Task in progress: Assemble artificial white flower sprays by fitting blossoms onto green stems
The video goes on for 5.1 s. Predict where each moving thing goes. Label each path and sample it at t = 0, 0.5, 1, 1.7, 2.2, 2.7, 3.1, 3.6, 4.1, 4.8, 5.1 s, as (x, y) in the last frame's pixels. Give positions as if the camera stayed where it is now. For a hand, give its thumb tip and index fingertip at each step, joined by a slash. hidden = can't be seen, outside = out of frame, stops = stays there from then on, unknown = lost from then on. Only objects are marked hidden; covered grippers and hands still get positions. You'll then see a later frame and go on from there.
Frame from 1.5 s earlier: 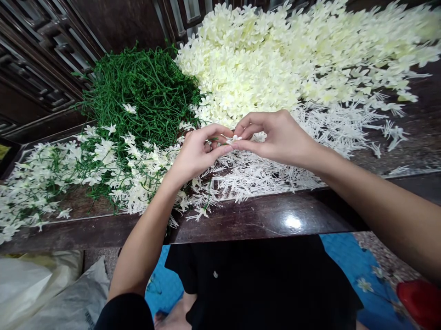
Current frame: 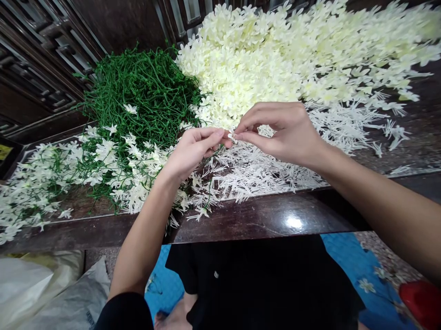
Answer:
left hand: (231, 134)/(236, 144) (232, 143)/(232, 138) (237, 145)/(230, 139) (240, 146)/(229, 138) (238, 145)/(231, 138) (240, 143)/(234, 137) (237, 141)/(235, 135) (231, 143)/(231, 141) (239, 144)/(233, 137) (241, 146)/(234, 137) (234, 136)/(232, 133)
right hand: (233, 136)/(229, 143) (234, 139)/(231, 145) (232, 143)/(230, 151) (232, 142)/(233, 145) (233, 143)/(232, 148) (235, 140)/(234, 147) (234, 139)/(236, 147) (233, 143)/(234, 151) stops

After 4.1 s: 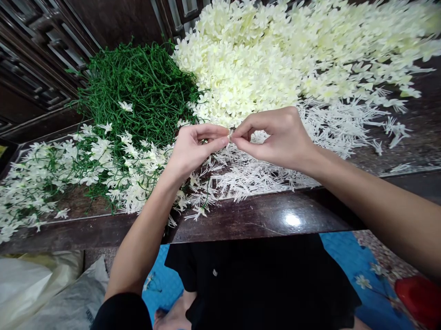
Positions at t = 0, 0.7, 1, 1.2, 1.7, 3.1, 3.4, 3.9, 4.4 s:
left hand: (237, 142)/(230, 135) (239, 145)/(232, 135) (232, 134)/(230, 131) (232, 140)/(230, 132) (233, 139)/(229, 132) (230, 136)/(232, 132) (232, 135)/(231, 131) (239, 134)/(231, 133) (213, 130)/(229, 119)
right hand: (231, 142)/(232, 149) (228, 145)/(232, 151) (229, 143)/(233, 150) (227, 145)/(231, 151) (230, 137)/(229, 142) (229, 142)/(229, 150) (225, 150)/(223, 136) (221, 145)/(227, 144) (231, 138)/(233, 138)

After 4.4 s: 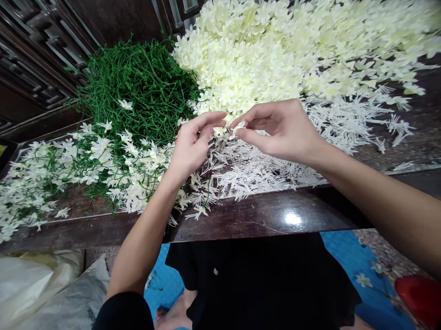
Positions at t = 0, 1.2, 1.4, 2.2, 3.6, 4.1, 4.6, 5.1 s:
green branched stem: (218, 143) (224, 143) (227, 141) (226, 141) (228, 141) (229, 141) (229, 143) (231, 145)
left hand: (214, 128)/(230, 117) (241, 134)/(231, 135) (232, 130)/(233, 131) (231, 132)/(231, 134) (231, 136)/(231, 140) (227, 136)/(232, 141) (228, 138)/(233, 144) (228, 140)/(233, 146)
right hand: (232, 136)/(234, 137) (233, 136)/(235, 138) (233, 137)/(235, 137) (233, 137)/(235, 137) (232, 137)/(237, 139) (231, 138)/(235, 141) (231, 141)/(236, 144) (234, 141)/(235, 147)

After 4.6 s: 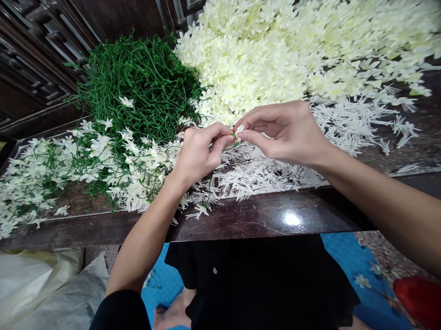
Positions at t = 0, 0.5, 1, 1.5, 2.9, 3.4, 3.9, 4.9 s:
white blossom: hidden hidden hidden hidden (203, 122) (219, 126) (228, 133) (233, 130)
white plastic stamen: hidden hidden hidden hidden hidden (230, 149) (233, 139) (237, 132)
left hand: (230, 137)/(235, 143) (230, 139)/(235, 145) (230, 135)/(236, 137) (203, 116)/(203, 112) (202, 128)/(210, 113) (219, 129)/(222, 121) (230, 137)/(232, 133) (236, 139)/(236, 130)
right hand: (234, 140)/(239, 144) (237, 140)/(238, 146) (238, 131)/(237, 135) (244, 118)/(239, 113) (232, 153)/(232, 151) (235, 153)/(225, 156) (230, 144)/(231, 149) (239, 130)/(232, 140)

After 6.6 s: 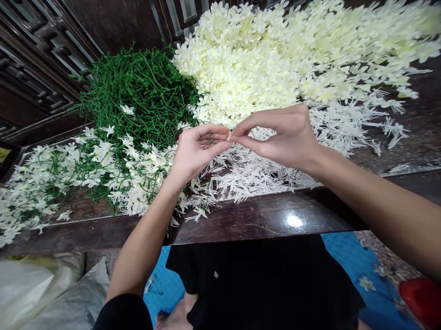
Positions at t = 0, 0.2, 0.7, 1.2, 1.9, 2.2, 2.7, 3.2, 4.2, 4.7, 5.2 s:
white blossom: (230, 136) (229, 135) (228, 136) (229, 136) (230, 136) (229, 137) (228, 139) (230, 136) (231, 137) (230, 135) (233, 127)
white plastic stamen: (232, 138) (231, 137) (231, 137) (231, 137) (233, 136) (233, 137) (231, 138) (233, 137) (237, 139) (233, 136) (239, 126)
left hand: (234, 148)/(233, 134) (231, 141)/(231, 133) (229, 141)/(230, 133) (228, 140)/(229, 134) (231, 143)/(232, 135) (229, 137)/(231, 134) (227, 137)/(230, 134) (228, 139)/(229, 135) (230, 138)/(230, 135) (230, 137)/(229, 134) (220, 127)/(226, 124)
right hand: (232, 139)/(229, 146) (231, 140)/(229, 146) (235, 137)/(232, 146) (232, 138)/(230, 144) (232, 139)/(231, 142) (231, 140)/(233, 141) (231, 141)/(231, 146) (231, 140)/(231, 145) (221, 152)/(224, 144) (223, 148)/(231, 147) (231, 135)/(235, 135)

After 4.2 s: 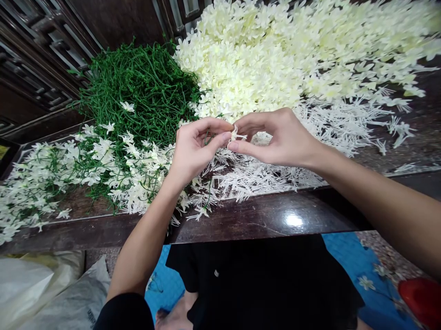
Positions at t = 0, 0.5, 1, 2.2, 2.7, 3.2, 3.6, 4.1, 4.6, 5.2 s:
green branched stem: hidden hidden (219, 138) (218, 135) (217, 138) (225, 139) (223, 142) (226, 143) (230, 142) (230, 144)
white blossom: (234, 135) (233, 133) (236, 124) (237, 125) (237, 125) (236, 126) (234, 130) stops
white plastic stamen: (240, 137) (236, 134) (242, 123) (244, 122) (244, 121) (242, 123) (241, 127) (239, 128) stops
left hand: (233, 135)/(233, 133) (233, 134)/(231, 131) (222, 124)/(229, 122) (223, 140)/(229, 146) (238, 140)/(227, 137) (229, 132)/(228, 129) (229, 131)/(228, 137) (228, 134)/(229, 139) stops
right hand: (224, 150)/(226, 142) (226, 146)/(234, 145) (234, 133)/(238, 133) (236, 131)/(241, 132) (234, 133)/(239, 133) (231, 136)/(239, 138) (228, 139)/(237, 141) (226, 140)/(237, 141) (232, 137)/(236, 143) (231, 140)/(238, 145)

